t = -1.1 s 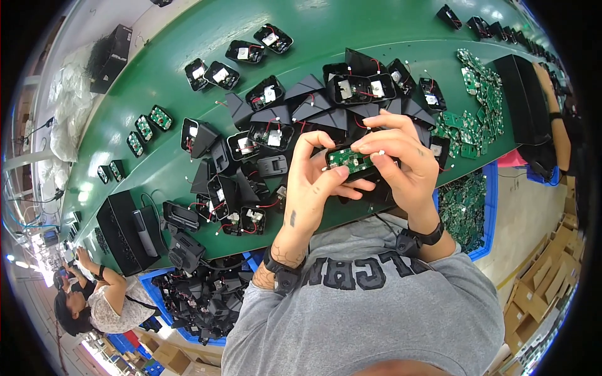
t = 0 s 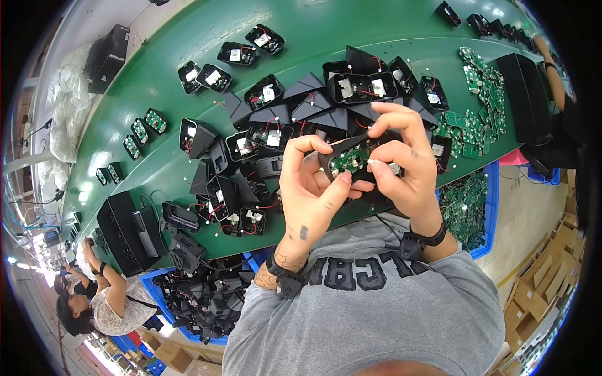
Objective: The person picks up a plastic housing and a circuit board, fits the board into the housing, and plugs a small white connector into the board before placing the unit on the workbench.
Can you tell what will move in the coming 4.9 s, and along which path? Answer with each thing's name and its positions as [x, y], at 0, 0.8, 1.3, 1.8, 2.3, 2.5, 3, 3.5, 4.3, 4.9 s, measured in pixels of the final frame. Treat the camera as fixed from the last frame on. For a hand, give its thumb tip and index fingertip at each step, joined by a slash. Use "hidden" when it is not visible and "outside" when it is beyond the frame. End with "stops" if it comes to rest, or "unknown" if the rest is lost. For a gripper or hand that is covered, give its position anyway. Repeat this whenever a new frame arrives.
black plastic housing with fitted circuit board: [349, 159] [351, 162] [351, 169] [353, 158] [361, 133] [437, 75] [316, 20] [285, 34] stops
black plastic housing with red wires: [190, 77] [190, 77] [190, 77] [190, 77] [190, 77] [190, 77] [190, 77] [169, 87] [311, 171] [335, 170]
left hand: [348, 173]/[325, 146] [358, 180]/[336, 157] [336, 174]/[343, 148] [352, 170]/[338, 142] [343, 150]/[323, 119] [324, 82]/[315, 52] [285, 26]/[282, 13] [175, 89]/[170, 84] [319, 176]/[298, 136] [343, 177]/[322, 137]
right hand: [376, 166]/[379, 164] [376, 171]/[374, 162] [387, 185]/[378, 181] [372, 164]/[377, 155] [364, 169]/[363, 147] [412, 159]/[412, 142] [466, 122]/[466, 116] [489, 122]/[501, 105] [387, 154]/[374, 127] [380, 157]/[370, 131]

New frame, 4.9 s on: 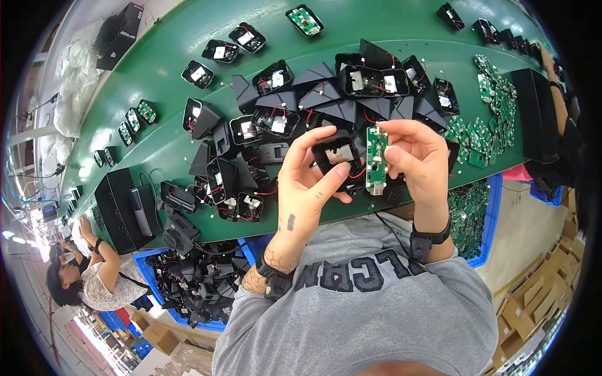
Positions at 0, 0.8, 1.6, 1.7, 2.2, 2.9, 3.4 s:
black plastic housing with red wires: [339, 160] [359, 158] [363, 162] [361, 161] [361, 164] [365, 156] [359, 144]
green circuit board: [376, 161] [360, 158] [363, 161] [361, 161] [362, 163] [365, 155] [360, 144]
left hand: [347, 168]/[329, 126] [364, 177]/[337, 116] [364, 179]/[350, 131] [363, 178]/[350, 132] [364, 174]/[356, 134] [363, 168]/[352, 131] [364, 160]/[354, 112]
right hand: [386, 153]/[378, 125] [378, 158]/[371, 127] [365, 167]/[358, 130] [366, 166]/[356, 129] [367, 166]/[358, 126] [361, 163]/[356, 121] [367, 153]/[369, 138]

